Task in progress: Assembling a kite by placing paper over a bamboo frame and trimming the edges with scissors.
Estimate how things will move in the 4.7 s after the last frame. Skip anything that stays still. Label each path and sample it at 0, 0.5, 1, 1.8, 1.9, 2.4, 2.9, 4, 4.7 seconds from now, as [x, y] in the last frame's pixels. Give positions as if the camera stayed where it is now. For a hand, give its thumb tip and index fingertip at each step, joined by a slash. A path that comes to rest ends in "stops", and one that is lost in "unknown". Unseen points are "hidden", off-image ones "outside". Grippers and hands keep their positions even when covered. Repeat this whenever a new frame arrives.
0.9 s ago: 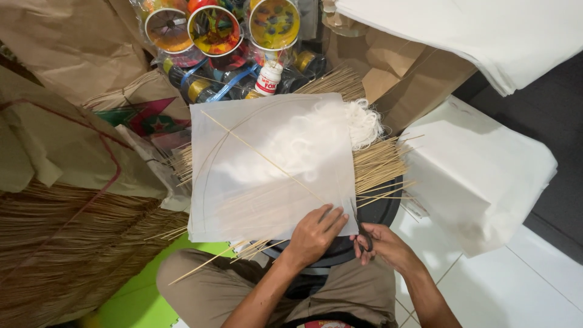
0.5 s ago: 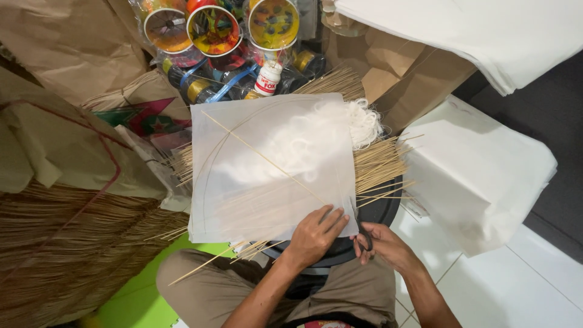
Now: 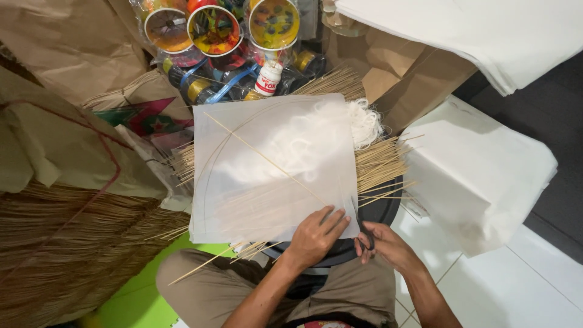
left hand: [342, 226]/[348, 218] [341, 226]/[349, 219] [345, 249]/[345, 224] [364, 207]/[364, 205] [362, 206]/[363, 205] [362, 207]/[359, 205] [368, 207]/[365, 205] [372, 208]/[370, 207] [378, 161]/[379, 146]
right hand: [357, 236]/[367, 245] [362, 238]/[367, 243] [355, 232]/[364, 241] [357, 234]/[366, 243] [356, 234]/[371, 242] [354, 234]/[358, 241] [358, 230]/[366, 239] [365, 232]/[362, 233] [363, 231]/[363, 232]

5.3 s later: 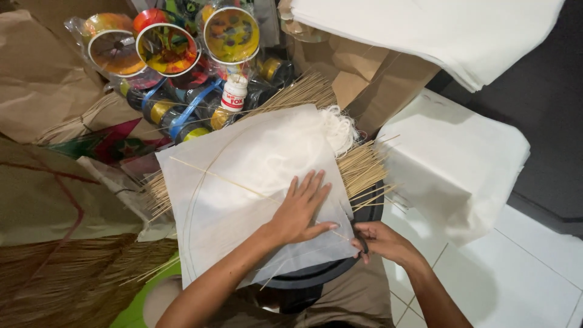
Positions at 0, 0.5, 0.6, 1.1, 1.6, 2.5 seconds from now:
black scissors: [360, 239] [356, 232] [355, 231] [354, 229] [353, 228] [359, 226]
left hand: [337, 229]/[332, 186] [333, 237]/[332, 190] [332, 237]/[331, 190] [331, 238]/[330, 190] [345, 190]/[349, 183] [357, 204]/[357, 204]
right hand: [349, 243]/[349, 243] [351, 238]/[350, 236] [351, 238]/[350, 236] [346, 235]/[346, 232] [345, 236]/[346, 231] [349, 231]/[366, 234]

